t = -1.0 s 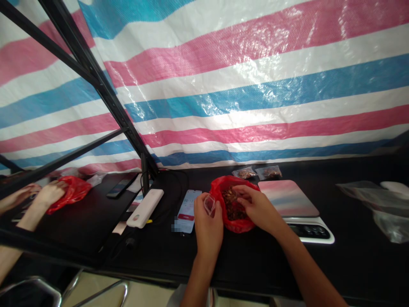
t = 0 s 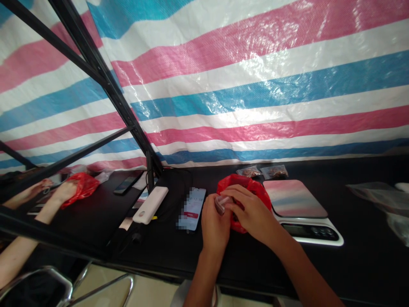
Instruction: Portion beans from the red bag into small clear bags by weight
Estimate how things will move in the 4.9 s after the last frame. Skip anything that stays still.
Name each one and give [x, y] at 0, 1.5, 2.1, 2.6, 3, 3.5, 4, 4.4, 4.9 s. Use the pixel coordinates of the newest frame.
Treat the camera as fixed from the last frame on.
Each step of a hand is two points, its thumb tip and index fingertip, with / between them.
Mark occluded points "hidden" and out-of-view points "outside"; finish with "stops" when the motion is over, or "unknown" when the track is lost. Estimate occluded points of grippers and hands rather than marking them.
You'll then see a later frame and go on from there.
small clear zip bag: [219, 206] [216, 202] [213, 201] [214, 200] [216, 200] [221, 203] [215, 202] [220, 211] [221, 217]
small clear scoop cup: [225, 201] [244, 197] [239, 198] [238, 197] [237, 192] [226, 197] [240, 189] [241, 205] [246, 203]
left hand: [226, 205]/[224, 199] [226, 204]/[222, 196] [227, 201]/[224, 194] [229, 198]/[221, 191] [226, 197]/[220, 194] [231, 202]/[223, 191] [222, 199]/[214, 196] [227, 212]/[220, 208] [229, 216]/[219, 213]
right hand: [229, 202]/[218, 197] [251, 204]/[239, 194] [248, 204]/[233, 195] [242, 201]/[232, 192] [243, 195]/[232, 184] [238, 198]/[219, 188] [247, 192]/[234, 181] [249, 208]/[234, 201] [258, 209]/[242, 201]

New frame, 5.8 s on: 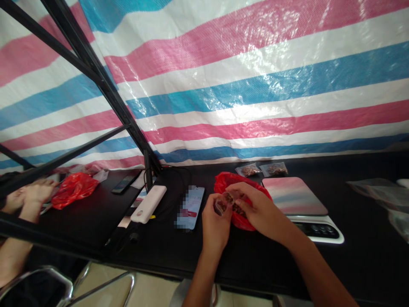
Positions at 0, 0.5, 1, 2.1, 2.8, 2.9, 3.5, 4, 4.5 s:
small clear zip bag: [220, 206] [219, 204] [212, 200] [284, 193] [288, 191] [288, 191] [288, 191] [287, 190] [241, 189]
small clear scoop cup: [230, 199] [230, 196] [239, 202] [240, 205] hidden hidden hidden hidden hidden
left hand: [230, 202]/[226, 201] [230, 200]/[224, 196] [218, 202]/[205, 185] [250, 215]/[245, 192] [237, 203]/[239, 198] [236, 204]/[238, 198] [241, 203]/[245, 202] [241, 202]/[249, 203] [240, 187]/[237, 184]
right hand: [238, 200]/[226, 192] [236, 197]/[223, 193] [225, 204]/[222, 198] [299, 182]/[292, 176] [316, 176]/[307, 170] [316, 176]/[307, 171] [309, 178]/[300, 174] [300, 179]/[295, 178] [246, 179]/[243, 173]

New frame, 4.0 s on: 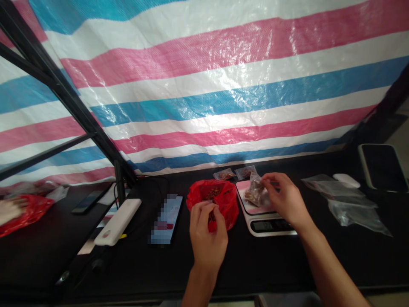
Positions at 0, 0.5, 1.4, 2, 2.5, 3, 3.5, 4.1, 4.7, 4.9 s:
small clear zip bag: [255, 192] [214, 195] [215, 196] [258, 191] [261, 197] [261, 197] [261, 197] [256, 187] [218, 194] [219, 194]
left hand: [213, 209]/[220, 209] [213, 194]/[212, 191] [216, 196]/[214, 190] [218, 205]/[213, 188] [215, 205]/[212, 191] [208, 205]/[208, 193] [207, 206]/[208, 193] [191, 206]/[195, 199] [178, 209]/[182, 202] [178, 210]/[182, 202]
right hand: [264, 181]/[261, 180] [219, 185]/[216, 179] [218, 190]/[213, 186] [259, 177]/[256, 175] [278, 172]/[271, 171] [278, 176]/[272, 174] [271, 177]/[268, 176] [251, 184]/[255, 174] [218, 193]/[213, 180] [221, 191]/[213, 182]

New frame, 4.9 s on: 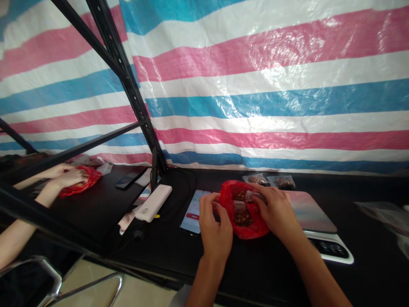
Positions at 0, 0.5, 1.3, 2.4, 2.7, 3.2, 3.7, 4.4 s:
small clear zip bag: [254, 197] [254, 195] [255, 197] [257, 196] [279, 194] [301, 205] stops
left hand: [216, 204]/[221, 197] [219, 204]/[224, 198] [222, 203]/[227, 197] [225, 204]/[230, 196] [223, 204]/[228, 197] [272, 235]/[280, 220] [275, 218]/[283, 209] [257, 209]/[265, 202]
right hand: [256, 195]/[248, 184] [254, 193]/[252, 186] [258, 199]/[249, 186] [261, 198]/[251, 187] [276, 194]/[270, 183] [322, 202]/[309, 185] [355, 206]/[336, 194] [302, 203]/[299, 193]

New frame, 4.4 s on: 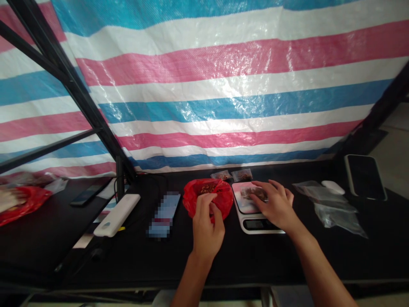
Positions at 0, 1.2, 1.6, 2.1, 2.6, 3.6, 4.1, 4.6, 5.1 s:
small clear zip bag: [253, 194] [210, 205] [210, 207] [214, 205] [216, 210] [214, 213] [242, 195] [258, 176] [258, 176]
left hand: [212, 204]/[218, 196] [200, 199]/[210, 192] [201, 197]/[212, 199] [208, 197]/[214, 199] [213, 201]/[217, 207] [209, 206]/[214, 209] [212, 211]/[214, 200] [190, 208]/[199, 201] [219, 214]/[221, 205]
right hand: [253, 192]/[252, 183] [215, 197]/[215, 197] [213, 198]/[213, 199] [215, 196]/[215, 200] [215, 202]/[215, 205] [212, 205]/[212, 209] [243, 182]/[244, 181] [280, 172]/[283, 172] [293, 180]/[291, 178]

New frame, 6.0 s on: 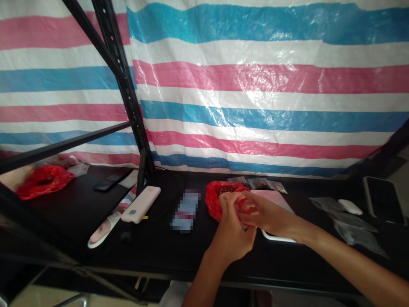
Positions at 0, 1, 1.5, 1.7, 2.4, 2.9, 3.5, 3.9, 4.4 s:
small clear zip bag: [242, 210] [220, 214] [216, 205] [218, 210] [217, 210] [210, 206] [222, 213] [220, 210] [216, 205]
small clear scoop cup: [225, 201] [225, 201] [225, 201] [225, 200] [239, 202] [234, 198] [236, 203] stops
left hand: [249, 223]/[244, 195] [224, 220]/[223, 203] [220, 204]/[216, 196] [221, 210]/[214, 204] [223, 211]/[217, 201] [218, 210]/[215, 199] [229, 212]/[223, 202] [226, 215]/[222, 202] [226, 204]/[218, 197]
right hand: [237, 218]/[233, 208] [239, 199]/[226, 192] [238, 204]/[230, 201] [226, 207]/[220, 201] [240, 206]/[237, 203] [241, 206]/[231, 202] [242, 209]/[230, 203] [239, 208]/[227, 201] [233, 205]/[224, 198]

